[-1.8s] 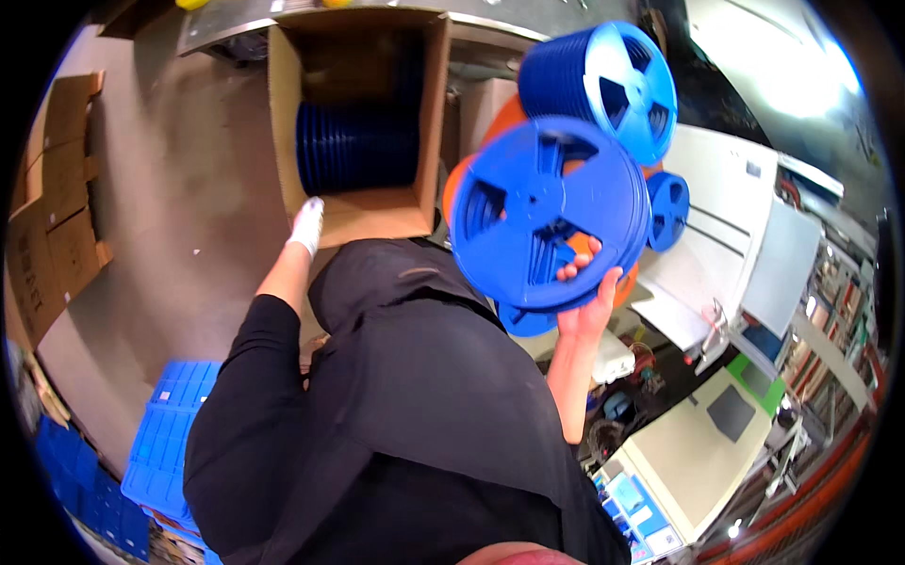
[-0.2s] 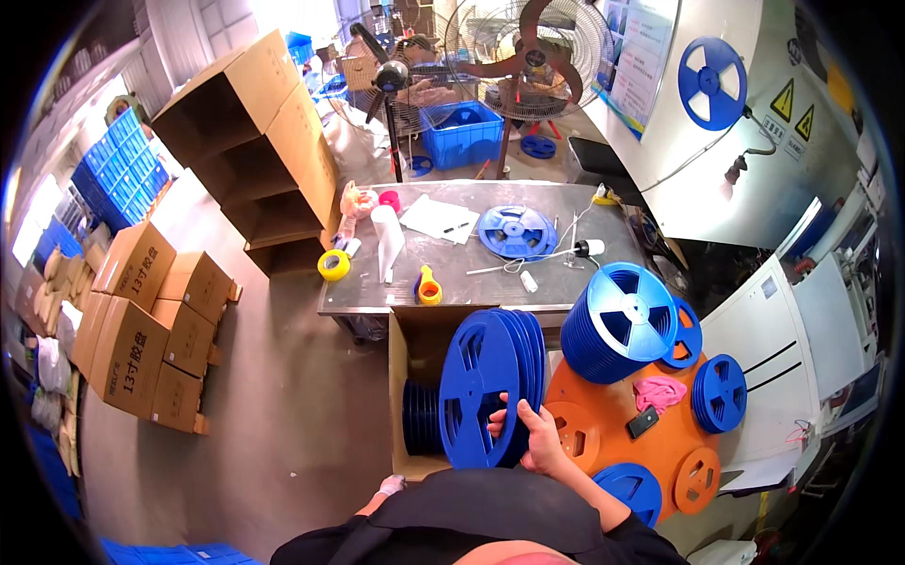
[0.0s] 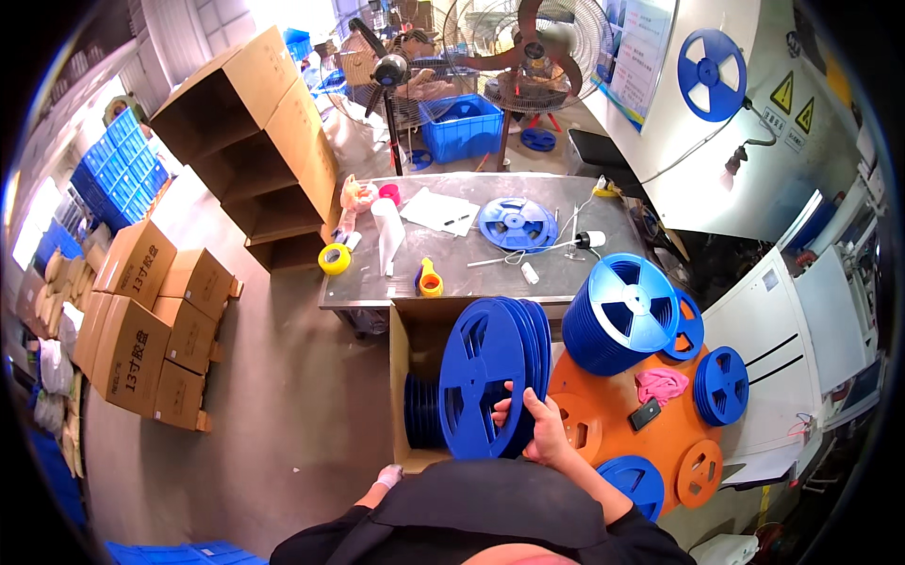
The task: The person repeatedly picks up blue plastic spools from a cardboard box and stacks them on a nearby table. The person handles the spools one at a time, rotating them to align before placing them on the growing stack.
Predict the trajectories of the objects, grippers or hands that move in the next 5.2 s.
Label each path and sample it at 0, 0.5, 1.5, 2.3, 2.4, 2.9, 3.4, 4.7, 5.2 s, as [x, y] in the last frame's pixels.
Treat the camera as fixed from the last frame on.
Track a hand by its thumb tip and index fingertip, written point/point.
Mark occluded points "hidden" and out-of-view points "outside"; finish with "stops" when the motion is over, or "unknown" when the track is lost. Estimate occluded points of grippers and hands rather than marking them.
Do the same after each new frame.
bunch of blue plastic spools: [492, 379] [485, 389] [458, 386] [612, 241] [655, 226] [628, 260] [500, 347] [516, 371] [572, 428]
left hand: [404, 465]/[403, 470] [411, 464]/[413, 464] [398, 470]/[397, 464] [402, 471]/[401, 467] [402, 468]/[401, 465] [402, 453]/[404, 455] [376, 395]/[377, 386] [452, 390]/[471, 379] [410, 388]/[459, 383]
right hand: [528, 389]/[508, 386] [524, 392]/[501, 392] [502, 385]/[480, 386] [686, 301]/[655, 268] [720, 302]/[694, 259] [714, 334]/[684, 297] [587, 355]/[553, 342] [540, 394]/[532, 388] [605, 419]/[590, 422]

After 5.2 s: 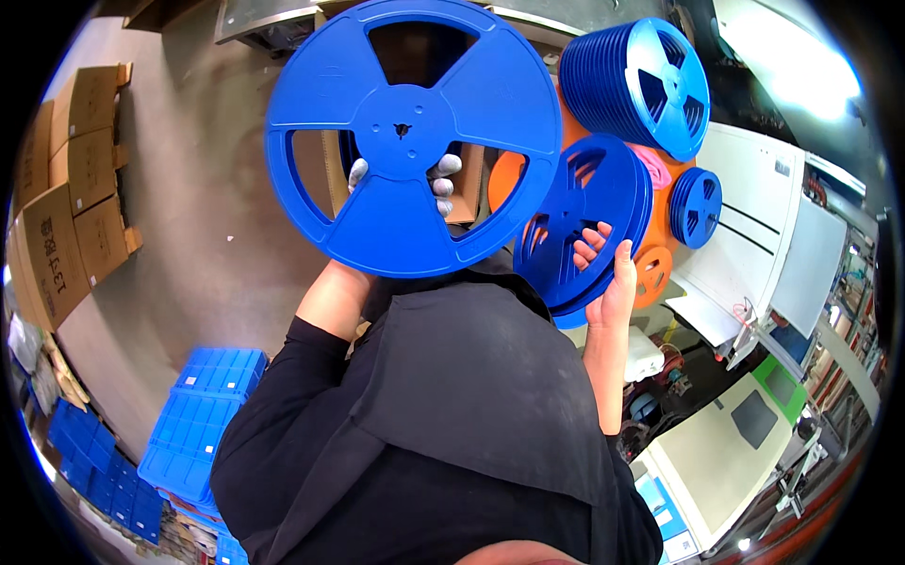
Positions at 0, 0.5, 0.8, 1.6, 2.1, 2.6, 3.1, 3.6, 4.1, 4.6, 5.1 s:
bunch of blue plastic spools: [583, 226] [583, 226] [581, 223] [549, 220] [561, 202] [556, 178] [558, 169] [561, 156] [596, 172] [597, 226] [589, 213]
blue plastic spool: [410, 134] [417, 101] [411, 105] [412, 81] hidden hidden hidden hidden hidden hidden hidden
left hand: [362, 157]/[442, 142] [382, 110]/[465, 103] [377, 110]/[468, 107] [416, 84]/[426, 95] [377, 137]/[378, 146] [369, 159]/[368, 157] [369, 130]/[362, 115] [389, 111]/[381, 87] [467, 148]/[498, 131] [408, 126]/[479, 128] [399, 132]/[472, 123]
right hand: [630, 240]/[604, 225] [636, 245]/[606, 229] [637, 243]/[607, 226] [588, 257]/[571, 256] [613, 255]/[591, 245] [641, 250]/[623, 230] [646, 248]/[633, 226] [658, 224]/[642, 203] [628, 214]/[619, 192] [655, 253]/[626, 234] [661, 263]/[630, 235]

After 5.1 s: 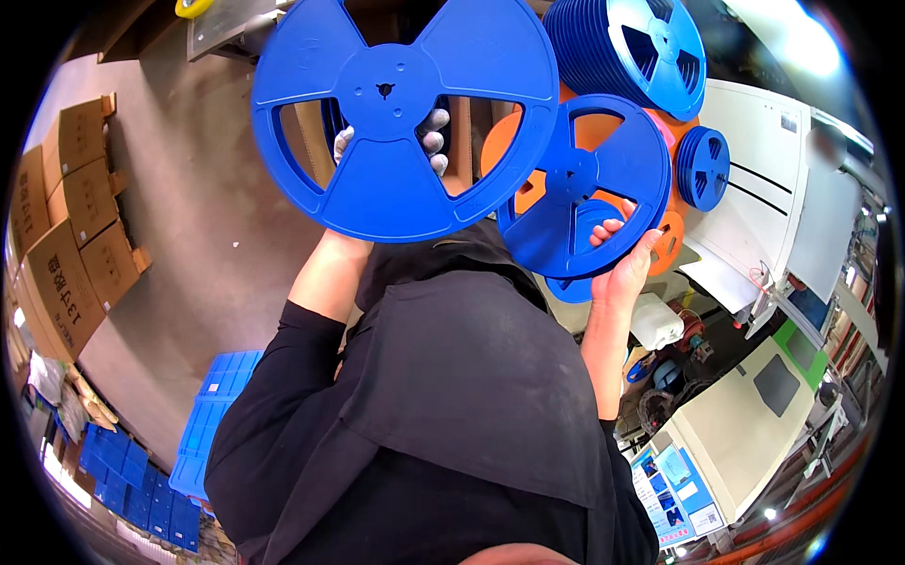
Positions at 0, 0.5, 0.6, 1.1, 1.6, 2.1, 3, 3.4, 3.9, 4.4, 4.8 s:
bunch of blue plastic spools: [583, 184] [576, 180] [580, 176] [581, 153] [574, 123] [464, 113] [426, 106] [372, 131] [341, 209] [337, 195] [333, 159]
blue plastic spool: [399, 99] [376, 90] [374, 92] [283, 101] [331, 105] [447, 116] [421, 115] [364, 135] [333, 213] [328, 198] [324, 163]
left hand: [358, 127]/[436, 104] [355, 111]/[422, 84] [343, 114]/[420, 85] [260, 146]/[333, 77] [368, 119]/[385, 97] [431, 142]/[480, 124] [391, 108]/[468, 98] [367, 140]/[412, 119] [358, 220]/[370, 209] [359, 213]/[369, 201] [353, 168]/[362, 163]
right hand: [664, 233]/[629, 204] [670, 241]/[635, 206] [671, 245]/[635, 209] [662, 240]/[653, 211] [688, 221]/[650, 170] [411, 240]/[423, 155] [576, 204]/[576, 181] [547, 177]/[545, 158] [430, 56]/[436, 49] [426, 43]/[429, 34] [441, 43]/[442, 26]

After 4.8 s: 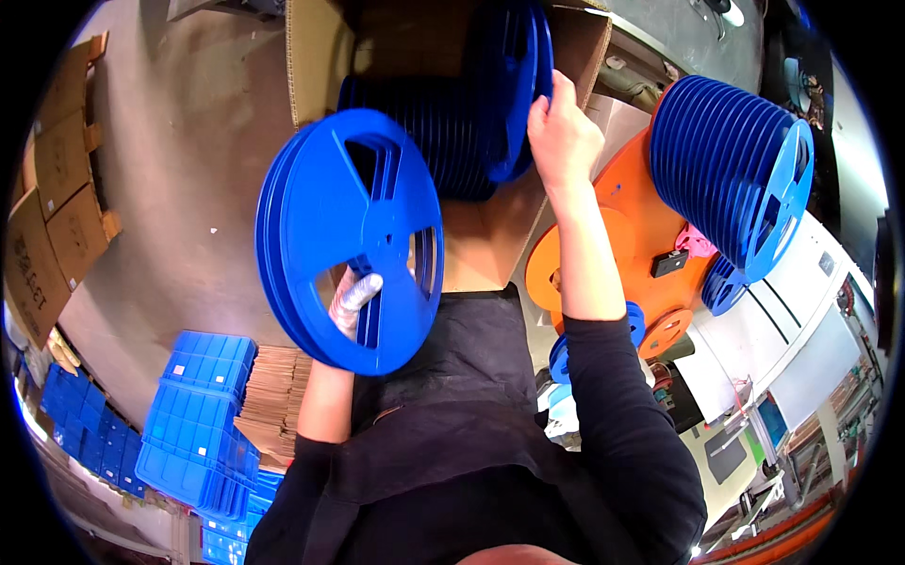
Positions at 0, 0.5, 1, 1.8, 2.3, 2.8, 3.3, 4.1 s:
bunch of blue plastic spools: [351, 240] [425, 98] [464, 92] hidden hidden hidden hidden hidden
blue plastic spool: [337, 244] [398, 100] [441, 90] hidden hidden hidden hidden hidden
thick bunch of blue plastic spools: [756, 186] [756, 186] [756, 186] [756, 186] [748, 162] [746, 188] [704, 345] [651, 432]
left hand: [381, 275]/[389, 244] [452, 111]/[439, 83] [483, 105]/[471, 84] [354, 244]/[357, 235] [358, 299]/[355, 288] [383, 295]/[384, 291] [398, 228]/[402, 205] [616, 452]/[619, 456]
right hand: [544, 97]/[556, 72] [486, 255]/[499, 219] [480, 304]/[490, 277] [628, 274]/[659, 252] [668, 170]/[675, 155] [664, 203]/[676, 188] [739, 461]/[731, 443] [674, 522]/[667, 499]

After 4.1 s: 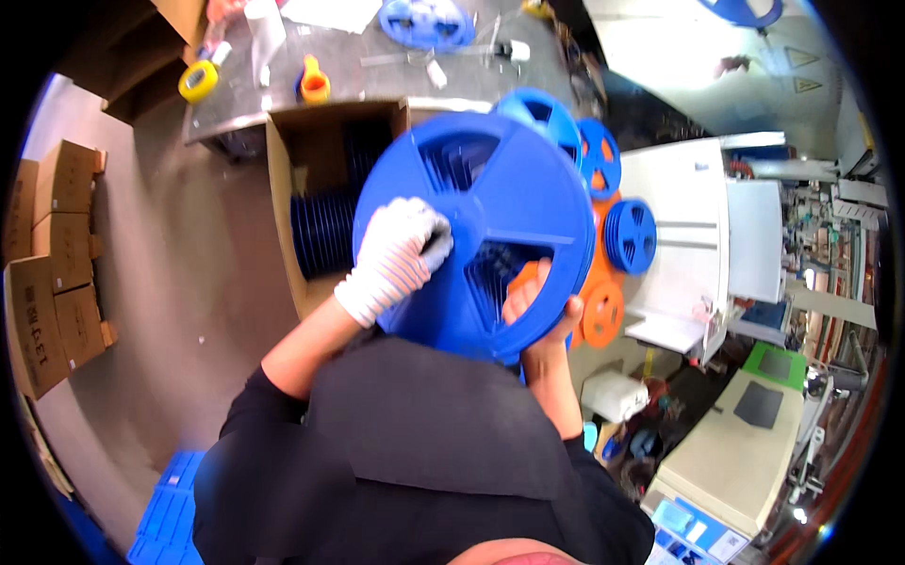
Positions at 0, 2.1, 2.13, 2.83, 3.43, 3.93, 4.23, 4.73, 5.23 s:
thick bunch of blue plastic spools: [475, 236] [509, 209] [511, 207] [505, 208] [516, 235] [525, 247] [526, 248] [539, 229] [535, 215]
blue plastic spool: hidden hidden hidden hidden [373, 179] [362, 180] [351, 172] [320, 173] [284, 187]
left hand: [445, 241]/[441, 235] [342, 229]/[337, 207] [340, 230]/[335, 207] [381, 201]/[375, 175] [370, 201]/[411, 192] [338, 192]/[402, 182] [325, 178]/[395, 170] [283, 208]/[341, 190] [243, 230]/[305, 199]
right hand: [575, 301]/[547, 286] [620, 279]/[599, 271] [622, 281]/[601, 272] [626, 268]/[603, 262] [564, 253]/[538, 239] [593, 259]/[574, 252] [594, 258]/[574, 250] [634, 294]/[616, 288] [640, 294]/[619, 289]

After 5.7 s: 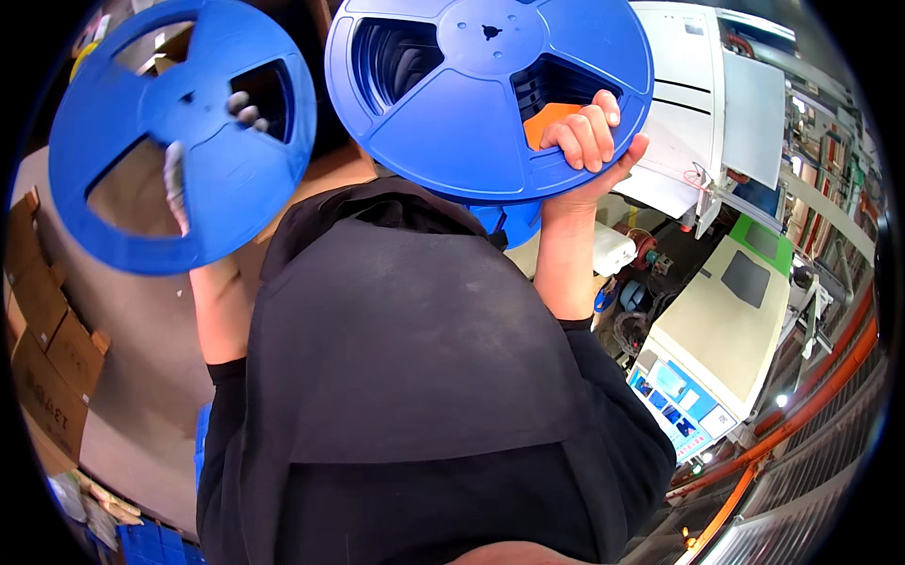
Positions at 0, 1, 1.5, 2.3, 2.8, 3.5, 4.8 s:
thick bunch of blue plastic spools: [489, 56] [482, 126] [481, 130] [474, 140] [479, 130] [483, 129] [451, 86]
blue plastic spool: [184, 124] [254, 102] [256, 96] [244, 90] [237, 118] [259, 87] hidden
blue plastic spool: hidden [262, 95] [263, 88] [244, 81] [251, 110] [274, 79] hidden
left hand: [183, 141]/[240, 93] [235, 145]/[314, 99] [244, 128]/[308, 91] [220, 104]/[281, 75] [260, 104]/[256, 97] [264, 80]/[275, 82] [425, 109]/[424, 89]
right hand: [647, 136]/[615, 126] [577, 126]/[554, 114] [572, 134]/[552, 122] [562, 145]/[542, 131] [550, 151]/[533, 139] [549, 152]/[532, 147] [620, 164]/[568, 154]

